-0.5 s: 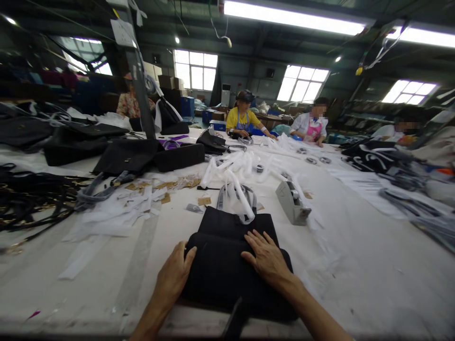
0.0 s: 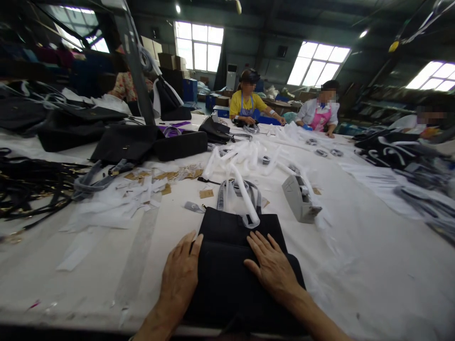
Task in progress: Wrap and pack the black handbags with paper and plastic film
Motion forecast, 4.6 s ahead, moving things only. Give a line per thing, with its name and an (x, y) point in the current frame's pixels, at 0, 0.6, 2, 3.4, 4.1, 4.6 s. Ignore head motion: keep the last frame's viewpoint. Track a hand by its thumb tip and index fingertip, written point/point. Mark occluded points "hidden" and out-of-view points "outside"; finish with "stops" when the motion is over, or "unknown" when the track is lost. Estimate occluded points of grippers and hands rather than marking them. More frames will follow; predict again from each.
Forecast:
black handbag with coiled strap: (233, 270) (239, 243) hidden (244, 245) (241, 269) (245, 264)
white foam handle sleeve: (246, 197) (246, 197) (311, 172) (274, 176) stops
left hand: (190, 253)/(202, 236) (238, 232)/(239, 219) unknown
right hand: (246, 260)/(246, 237) (245, 259)/(244, 236) (310, 197)/(313, 188) (271, 191)/(272, 182) (263, 245)/(259, 248) (267, 207)/(262, 197)

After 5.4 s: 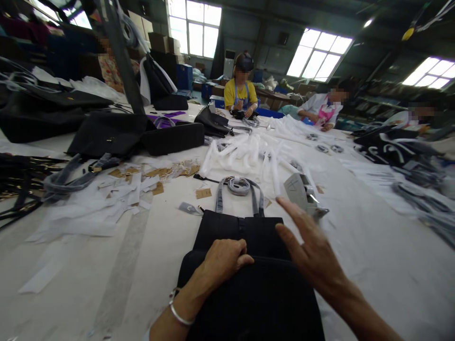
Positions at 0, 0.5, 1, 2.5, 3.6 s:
black handbag with coiled strap: (245, 279) (238, 264) (243, 255) (246, 282) (239, 280)
left hand: (252, 260)/(245, 256) (244, 253)/(243, 254) (244, 250)/(243, 256) (200, 267)/(195, 241) (206, 261)/(196, 235)
right hand: (276, 226)/(275, 201) (253, 248)/(251, 230) (253, 245)/(255, 231) (285, 243)/(288, 236) (283, 243)/(283, 248)

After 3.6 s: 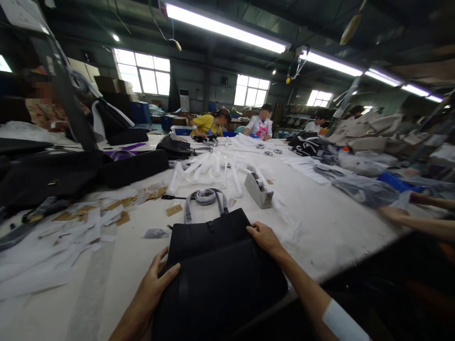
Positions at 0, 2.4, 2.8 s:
black handbag with coiled strap: (217, 270) (337, 232) (338, 201)
left hand: (181, 258)/(170, 247) (264, 143)/(262, 138) (298, 176)/(299, 175)

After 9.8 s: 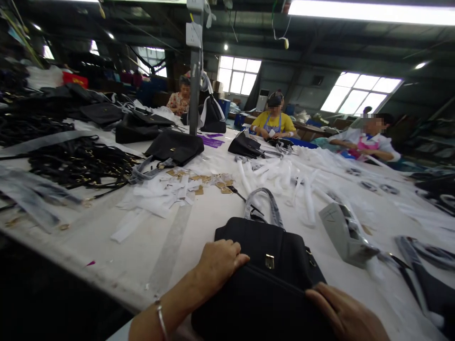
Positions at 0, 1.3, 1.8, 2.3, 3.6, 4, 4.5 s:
black handbag with gold clasp: (259, 279) (262, 270) (262, 252) (270, 240) (258, 236) stops
left hand: (245, 260)/(235, 261) (213, 213)/(213, 216) (217, 184)/(216, 184) unknown
right hand: (307, 288)/(311, 305) (242, 222)/(241, 220) (243, 222)/(239, 220) (242, 223)/(238, 219) (248, 213)/(246, 205) (244, 214)/(242, 211) (250, 210)/(247, 214)

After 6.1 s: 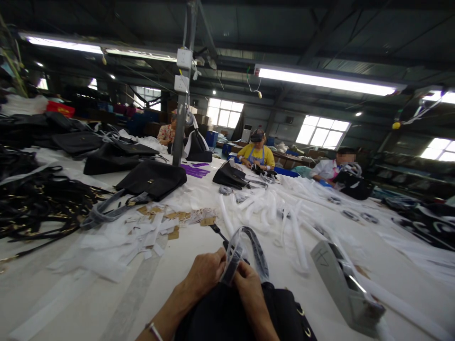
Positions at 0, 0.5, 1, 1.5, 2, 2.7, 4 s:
black handbag with gold clasp: (238, 314) (240, 315) (242, 317) (240, 328) stops
brown hang tag with string: hidden hidden (224, 266) (213, 262) (208, 241) (232, 272) (238, 263)
left hand: (225, 263)/(225, 264) (225, 255)/(225, 257) (225, 265)/(222, 267) (213, 278)/(211, 273) (205, 234)/(201, 225) (236, 262)/(238, 268) (234, 262)/(237, 258)
right hand: (228, 266)/(225, 268) (226, 268)/(229, 274) (248, 260)/(244, 266) (246, 262)/(240, 264) (244, 268)/(244, 257) (231, 271)/(234, 252) (245, 264)/(248, 259)

